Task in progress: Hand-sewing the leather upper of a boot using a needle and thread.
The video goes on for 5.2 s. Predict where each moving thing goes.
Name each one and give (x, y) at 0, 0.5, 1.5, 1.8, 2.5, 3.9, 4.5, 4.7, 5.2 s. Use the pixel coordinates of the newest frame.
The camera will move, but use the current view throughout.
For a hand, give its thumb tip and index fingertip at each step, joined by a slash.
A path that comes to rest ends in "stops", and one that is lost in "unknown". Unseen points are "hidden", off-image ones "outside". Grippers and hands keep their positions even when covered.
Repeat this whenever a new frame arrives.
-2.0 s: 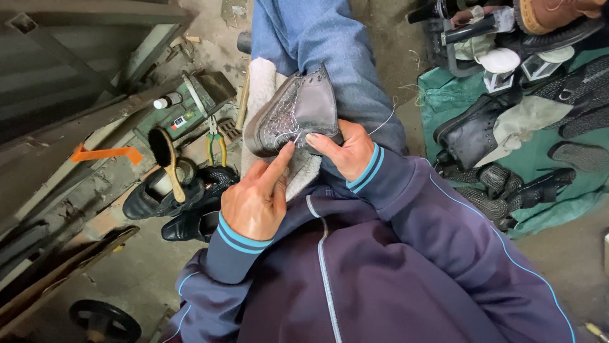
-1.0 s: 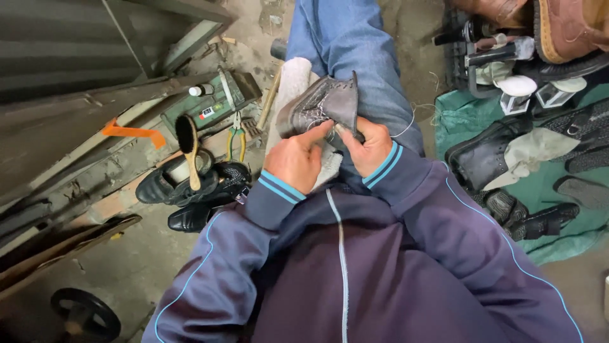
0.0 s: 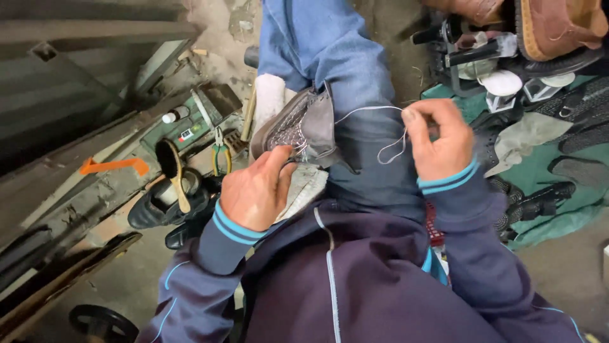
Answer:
dark grey leather boot: (300, 126) (299, 122) (304, 127) (303, 131) (304, 133) (301, 136) (304, 137) (303, 138) (314, 131)
sewing awl with hooked needle: (293, 157) (287, 152) hidden hidden (257, 175) (280, 196) (291, 200) (275, 188) (306, 164)
white sewing thread: (388, 110) (384, 113) (399, 137) (399, 135) (368, 131) (304, 166) (298, 178) (290, 165) (379, 159)
left hand: (291, 169)/(293, 151) (278, 161)/(276, 159) (295, 157)/(291, 158) (298, 156)/(283, 164) (269, 177)/(246, 186) (307, 191)/(300, 199) (298, 206)/(283, 219) (270, 182)/(261, 201) (301, 154)/(299, 153)
right hand: (410, 109)/(409, 108) (344, 143)/(341, 148) (325, 144)/(311, 129) (335, 153)/(319, 137) (394, 126)/(393, 128) (312, 151)/(312, 144) (318, 153)/(323, 150) (358, 150)/(357, 157) (418, 162)/(417, 151)

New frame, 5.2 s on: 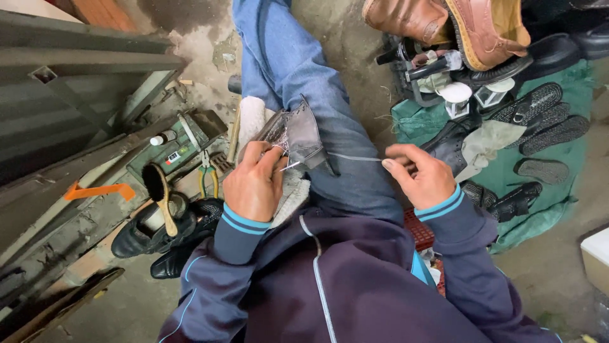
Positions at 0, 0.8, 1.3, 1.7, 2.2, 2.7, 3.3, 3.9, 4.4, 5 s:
dark grey leather boot: (293, 136) (286, 138) (279, 140) (282, 139) (286, 140) (288, 134) (286, 138) (277, 143) (283, 137) (284, 138)
sewing awl with hooked needle: (288, 167) (235, 199) (252, 202) (249, 202) (246, 203) (244, 204) (284, 168) (285, 162) (284, 162) (279, 167)
white sewing thread: (354, 157) (351, 154) (277, 161) (326, 164) (271, 163) (265, 167) (265, 162) (265, 162) (326, 148) (315, 156)
left hand: (283, 157)/(281, 157) (263, 180)/(268, 181) (278, 184)/(280, 201) (285, 164)/(286, 183) (257, 167)/(264, 182) (256, 195)/(252, 182) (273, 196)/(279, 175) (273, 190)/(286, 162) (273, 178)/(283, 162) (272, 177)/(274, 170)
right hand: (390, 160)/(388, 151) (397, 159)/(399, 158) (334, 150)/(330, 150) (385, 135)/(389, 159) (333, 155)/(333, 132) (307, 148)/(306, 151) (310, 161)/(306, 153) (295, 160)/(291, 151) (352, 141)/(339, 149) (332, 156)/(330, 157)

